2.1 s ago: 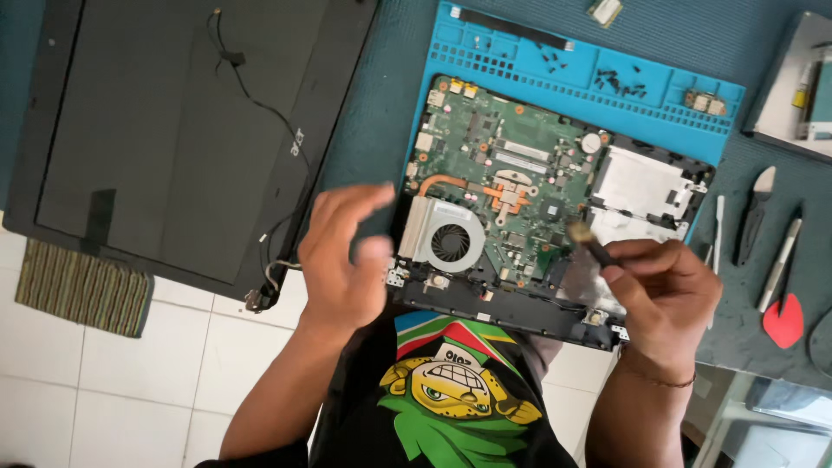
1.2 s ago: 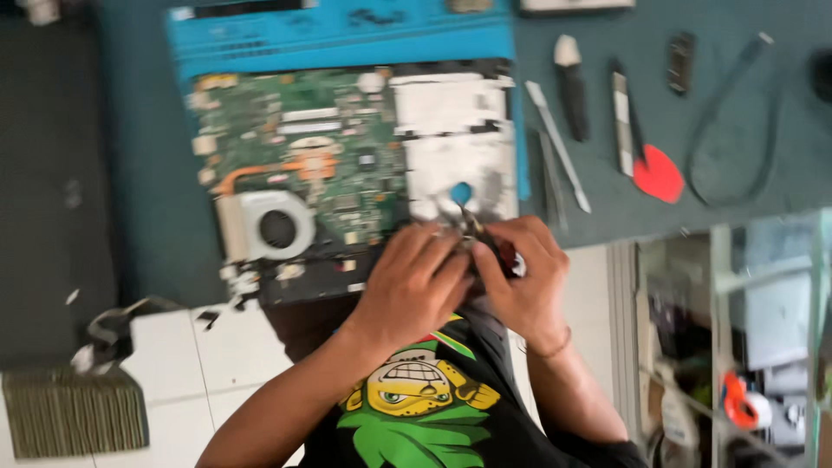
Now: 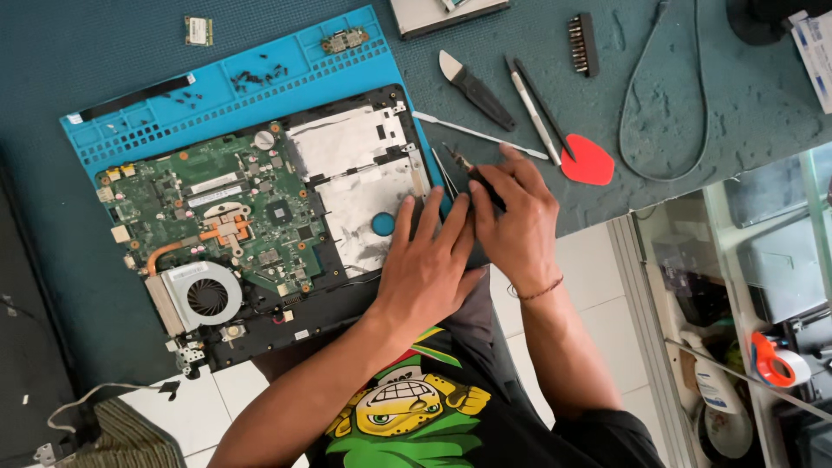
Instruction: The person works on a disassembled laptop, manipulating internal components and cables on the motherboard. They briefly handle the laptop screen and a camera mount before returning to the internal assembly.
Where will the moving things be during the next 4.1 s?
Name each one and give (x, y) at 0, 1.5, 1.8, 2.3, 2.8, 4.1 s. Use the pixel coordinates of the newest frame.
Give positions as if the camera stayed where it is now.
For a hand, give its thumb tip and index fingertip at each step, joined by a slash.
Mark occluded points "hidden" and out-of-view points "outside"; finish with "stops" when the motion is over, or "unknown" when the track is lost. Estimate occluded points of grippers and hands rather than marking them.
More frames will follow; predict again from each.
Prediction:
black precision screwdriver: (484, 185) (417, 234) stops
thin metal spudger: (481, 135) (433, 151) stops
left hand: (487, 264)/(471, 215) (66, 435)/(98, 378) (68, 426)/(103, 370) (154, 362)/(134, 349) (149, 357)/(138, 353) (180, 345)/(165, 351)
right hand: (476, 179)/(479, 168) (286, 227)/(275, 214) (273, 236)/(281, 225) (227, 333)/(231, 325) (222, 329)/(229, 329) (203, 338)/(208, 339)

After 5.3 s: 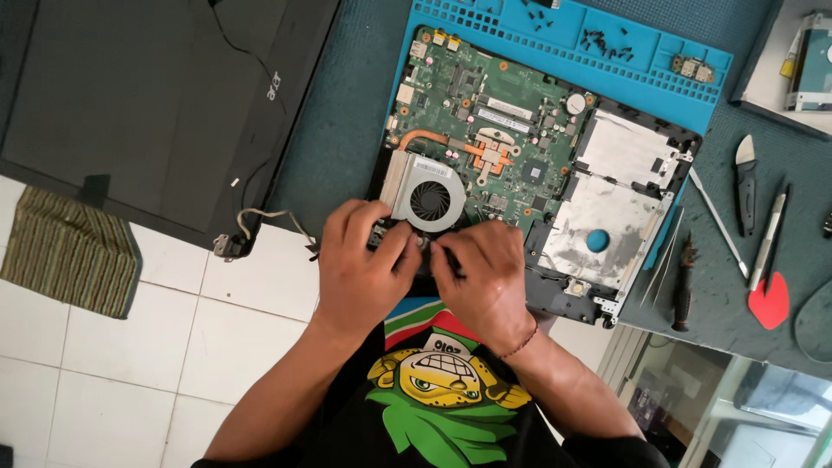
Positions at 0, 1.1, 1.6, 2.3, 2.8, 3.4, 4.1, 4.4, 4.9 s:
left hand: (407, 228)/(405, 229) (410, 230)/(414, 229) (409, 227)/(407, 229) (413, 228)/(417, 226) (409, 224)/(408, 230) (421, 235)/(414, 237) (448, 230)/(438, 239) (452, 226)/(443, 234) (452, 224)/(447, 232)
right hand: (438, 240)/(440, 246) (439, 236)/(444, 240) (429, 236)/(440, 244) (430, 237)/(435, 240) (443, 236)/(435, 240) (454, 238)/(471, 239) (469, 235)/(477, 234) (474, 230)/(481, 228) (482, 240)/(494, 216)

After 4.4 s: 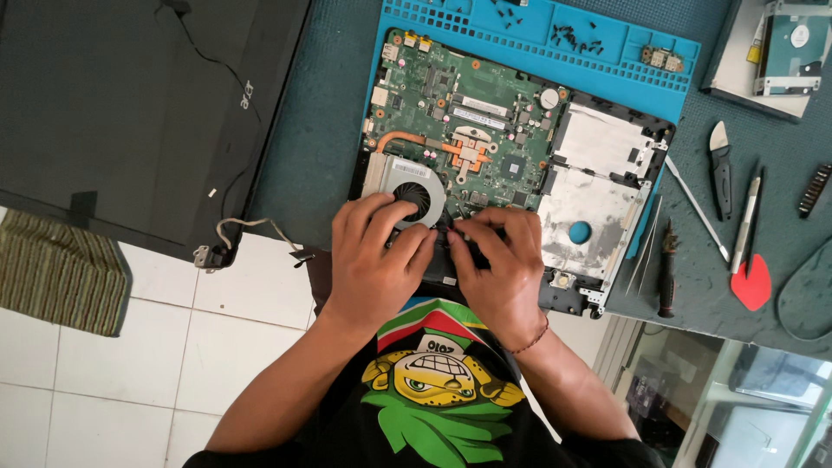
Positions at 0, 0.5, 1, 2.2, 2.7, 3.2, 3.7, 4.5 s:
left hand: (432, 225)/(423, 234) (433, 223)/(427, 231) (383, 224)/(377, 208) (401, 227)/(381, 178) (399, 232)/(383, 180) (404, 224)/(383, 175) (408, 226)/(380, 178) (286, 221)/(313, 245)
right hand: (454, 228)/(461, 226) (463, 237)/(473, 213) (446, 241)/(455, 233) (449, 211)/(449, 215) (466, 232)/(455, 226) (455, 244)/(447, 228) (434, 242)/(443, 226) (546, 222)/(551, 250)

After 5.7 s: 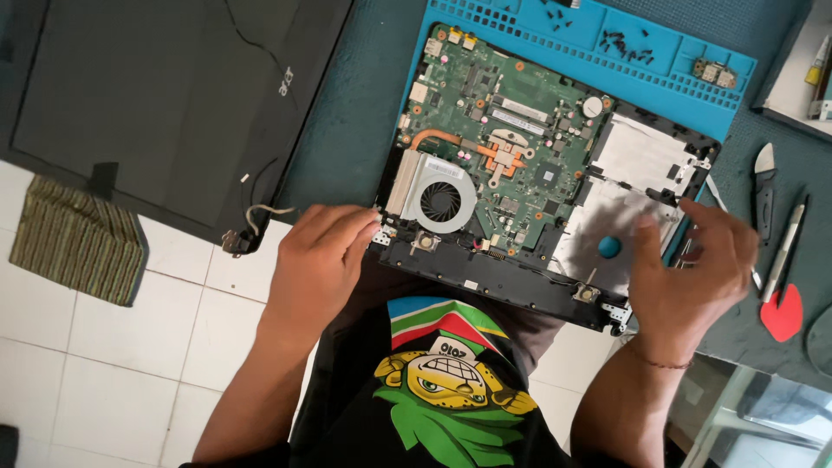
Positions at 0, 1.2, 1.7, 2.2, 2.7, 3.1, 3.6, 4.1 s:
left hand: (373, 224)/(375, 214) (360, 235)/(374, 227) (362, 237)/(371, 208) (370, 220)/(367, 211) (369, 221)/(367, 216) (380, 238)/(368, 215) (382, 233)/(373, 209) (388, 226)/(369, 187)
right hand: (647, 211)/(680, 206) (384, 257)/(385, 245) (383, 234)/(383, 228) (380, 231)/(381, 230) (420, 238)/(423, 238) (483, 239)/(490, 232) (520, 239)/(527, 229) (651, 227)/(688, 208)

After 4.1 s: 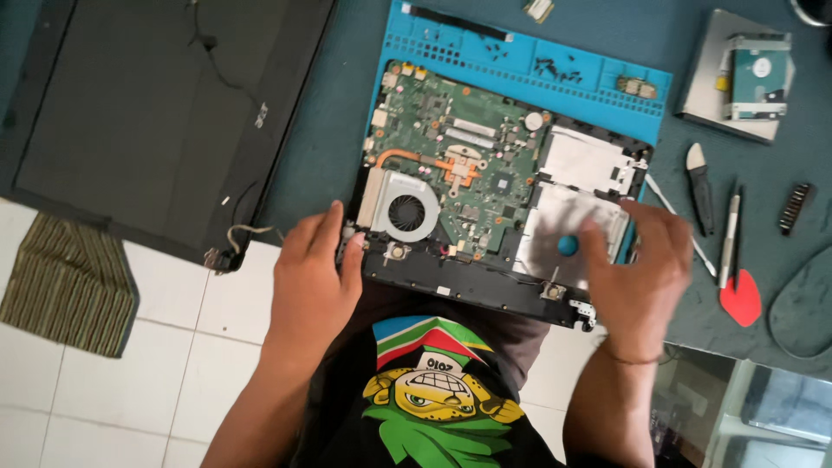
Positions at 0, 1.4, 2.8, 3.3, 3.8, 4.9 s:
laptop base with motherboard and fan: (491, 195) (514, 198) (545, 189) (550, 193) (550, 196) (461, 209)
left hand: (357, 238)/(339, 204) (394, 217)/(364, 178) (408, 235)/(380, 213) (405, 252)/(382, 225) (398, 252)/(391, 228) (156, 247)/(167, 251)
right hand: (595, 222)/(623, 202) (591, 234)/(636, 228) (622, 231)/(657, 230) (629, 225)/(662, 235) (623, 227)/(651, 240) (288, 250)/(293, 216)

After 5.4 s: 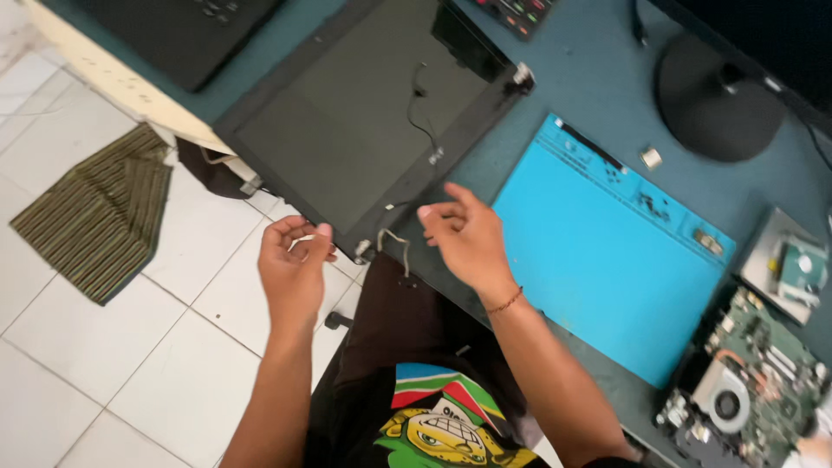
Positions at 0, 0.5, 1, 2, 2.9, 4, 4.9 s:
Acer laptop screen: (373, 110) (383, 113) (373, 101) (359, 109) (360, 134) (507, 241) (524, 272)
left hand: (324, 229)/(301, 221) (341, 234)/(295, 208) (334, 234)/(276, 201) (336, 241)/(276, 206) (384, 274)/(329, 223) (412, 399)/(411, 261) (424, 323)/(456, 228)
right hand: (424, 211)/(447, 187) (436, 185)/(455, 176) (413, 169)/(430, 157) (444, 141)/(468, 159) (446, 100)/(487, 50) (608, 293)/(659, 292) (575, 341)/(630, 364)

